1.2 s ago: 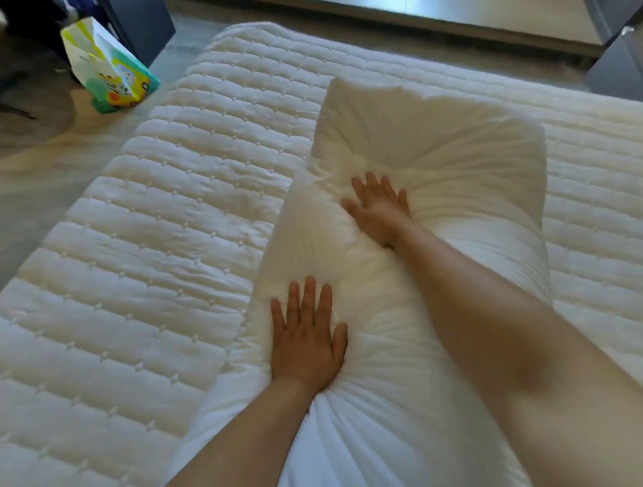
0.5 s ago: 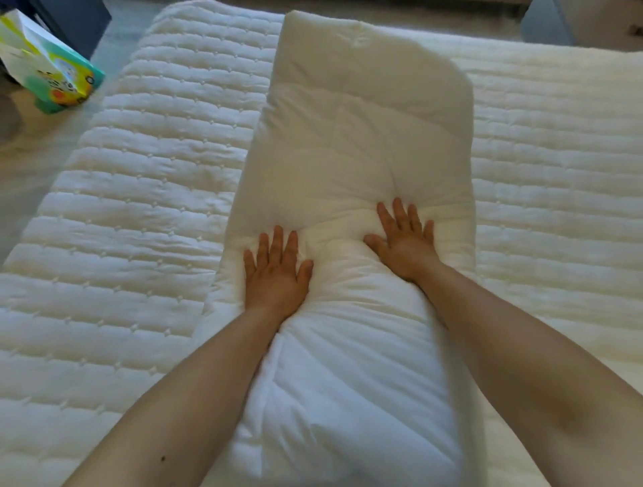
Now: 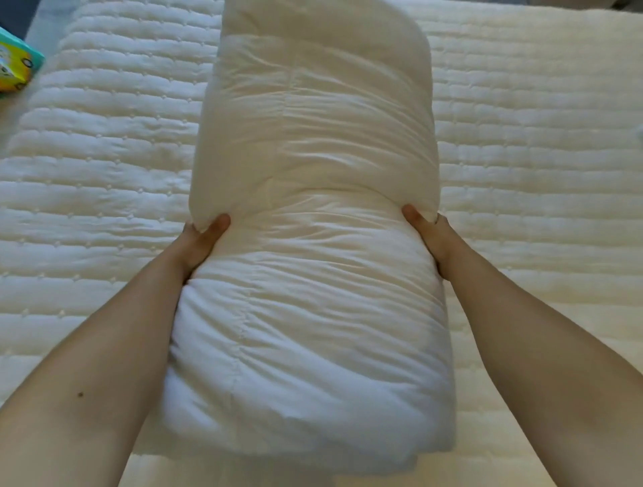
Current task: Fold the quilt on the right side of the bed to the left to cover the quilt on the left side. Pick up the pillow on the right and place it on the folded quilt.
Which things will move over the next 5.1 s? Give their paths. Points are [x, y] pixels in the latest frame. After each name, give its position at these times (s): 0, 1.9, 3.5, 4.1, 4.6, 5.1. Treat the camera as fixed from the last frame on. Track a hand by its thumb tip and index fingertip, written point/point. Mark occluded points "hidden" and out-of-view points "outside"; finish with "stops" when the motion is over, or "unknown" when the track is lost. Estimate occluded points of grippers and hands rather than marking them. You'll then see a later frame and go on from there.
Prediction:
folded white quilt: [316, 221] outside [631, 229] stops
left hand: [227, 215]/[209, 220] outside/[578, 239] [622, 229]/[615, 198] [631, 221]/[613, 188] outside outside
right hand: [403, 200]/[423, 210] outside [621, 344]/[620, 312] [632, 331]/[619, 304] outside outside

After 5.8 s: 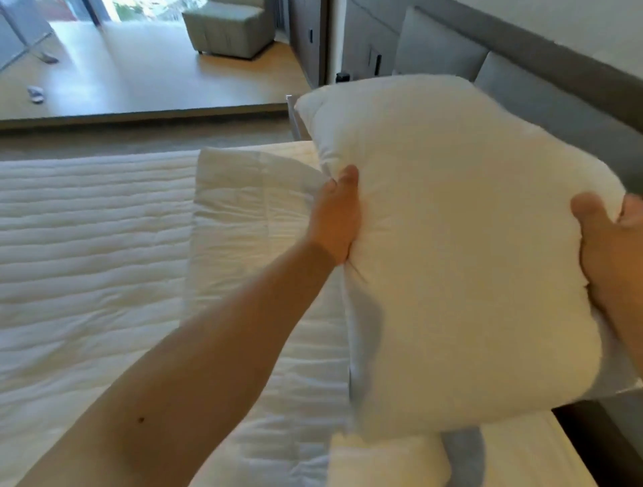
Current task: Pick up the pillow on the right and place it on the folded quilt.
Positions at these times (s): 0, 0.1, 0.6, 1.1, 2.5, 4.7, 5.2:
folded white quilt: [281, 321] [281, 321] [281, 321] [281, 321] [281, 321] hidden [434, 276]
white pillow: [462, 241] [406, 217] [8, 346] outside [9, 400] stops
left hand: [350, 168]/[357, 181] [285, 151]/[305, 163] outside outside [180, 279]/[172, 261] unknown
right hand: [590, 185]/[581, 200] [526, 184]/[517, 190] [142, 274]/[147, 283] [52, 362]/[59, 367] [281, 283]/[286, 281] unknown

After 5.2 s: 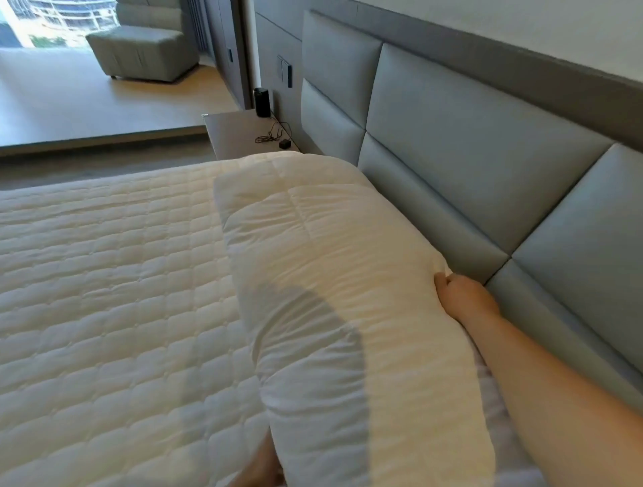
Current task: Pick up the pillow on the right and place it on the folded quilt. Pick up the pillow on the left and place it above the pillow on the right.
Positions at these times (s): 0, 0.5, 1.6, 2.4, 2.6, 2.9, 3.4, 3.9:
folded white quilt: [357, 306] [357, 322] [361, 310] stops
right hand: [439, 271]/[445, 291] [445, 271]/[449, 287] [372, 359]/[381, 330] [212, 429]/[262, 360] outside/[147, 423] outside outside outside

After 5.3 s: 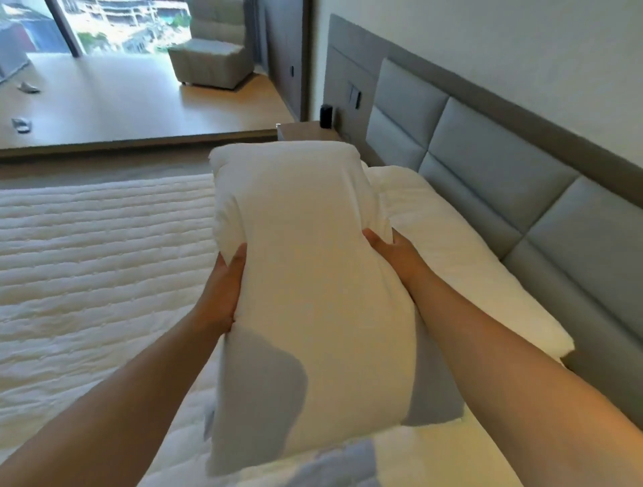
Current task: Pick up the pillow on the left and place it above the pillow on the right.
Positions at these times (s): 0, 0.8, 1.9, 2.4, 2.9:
white pillow: [316, 286] [454, 258] [449, 255] stops
left hand: [248, 242]/[248, 236] [437, 249]/[408, 253] [448, 215]/[442, 197] [424, 245]/[418, 229] [400, 251]/[381, 238]
right hand: [364, 229]/[369, 226] [503, 230]/[518, 240] [483, 238]/[490, 223] [452, 262]/[459, 249] [470, 234]/[472, 229]

